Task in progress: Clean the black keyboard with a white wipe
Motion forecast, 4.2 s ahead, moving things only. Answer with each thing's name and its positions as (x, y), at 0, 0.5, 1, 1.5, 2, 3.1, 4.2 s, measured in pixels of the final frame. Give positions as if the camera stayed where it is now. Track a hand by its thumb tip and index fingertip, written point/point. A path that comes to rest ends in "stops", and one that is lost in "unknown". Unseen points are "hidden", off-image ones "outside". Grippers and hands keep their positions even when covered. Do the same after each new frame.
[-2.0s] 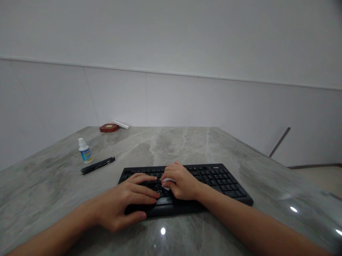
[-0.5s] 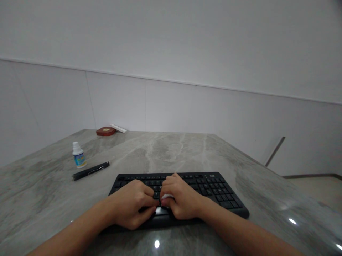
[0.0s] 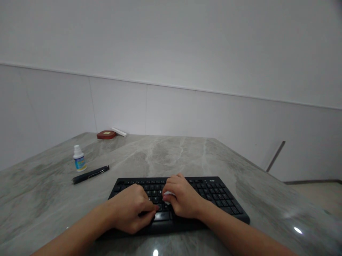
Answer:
right hand: (166, 198)/(165, 199) (166, 206)/(165, 207) (166, 199)/(165, 200) (164, 200)/(163, 202) (162, 200)/(161, 202) (162, 195)/(162, 197) (166, 199)/(162, 199)

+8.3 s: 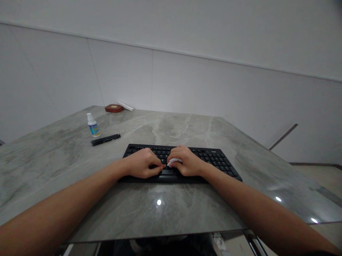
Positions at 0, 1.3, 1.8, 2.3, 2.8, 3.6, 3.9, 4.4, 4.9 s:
right hand: (171, 164)/(169, 165) (169, 163)/(168, 164) (170, 163)/(169, 163) (169, 164)/(168, 164) (170, 160)/(169, 160) (169, 163)/(168, 165) (171, 157)/(169, 158) (168, 168)/(167, 169) (170, 168)/(169, 171)

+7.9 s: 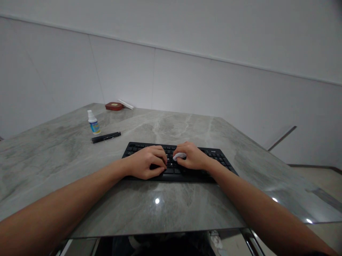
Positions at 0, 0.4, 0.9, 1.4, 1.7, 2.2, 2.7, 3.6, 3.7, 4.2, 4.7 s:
white wipe: (179, 156) (179, 164) (179, 159) (178, 163) (178, 163) (176, 163) (177, 159) (174, 158) (174, 161) (176, 163) (178, 158)
right hand: (178, 158)/(174, 160) (179, 166)/(173, 169) (179, 164)/(173, 166) (179, 166)/(174, 168) (180, 166)/(174, 168) (175, 166)/(170, 167) (176, 164)/(171, 165) (173, 161)/(168, 161) (174, 163)/(169, 164) (175, 166)/(170, 169) (177, 163)/(171, 164)

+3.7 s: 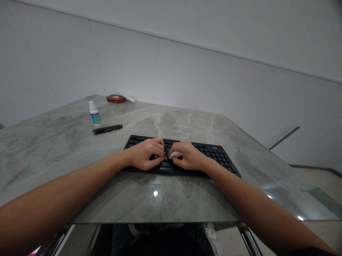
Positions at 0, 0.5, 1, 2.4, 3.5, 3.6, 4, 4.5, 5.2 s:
right hand: (175, 157)/(170, 158) (176, 160)/(171, 162) (178, 157)/(172, 158) (180, 157)/(175, 157) (182, 161)/(175, 163) stops

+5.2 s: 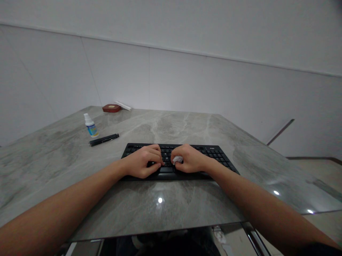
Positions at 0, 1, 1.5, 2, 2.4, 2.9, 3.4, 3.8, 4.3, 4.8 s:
white wipe: (177, 159) (177, 160) (177, 158) (177, 158) (178, 159) (177, 159) (176, 159) (183, 155) stops

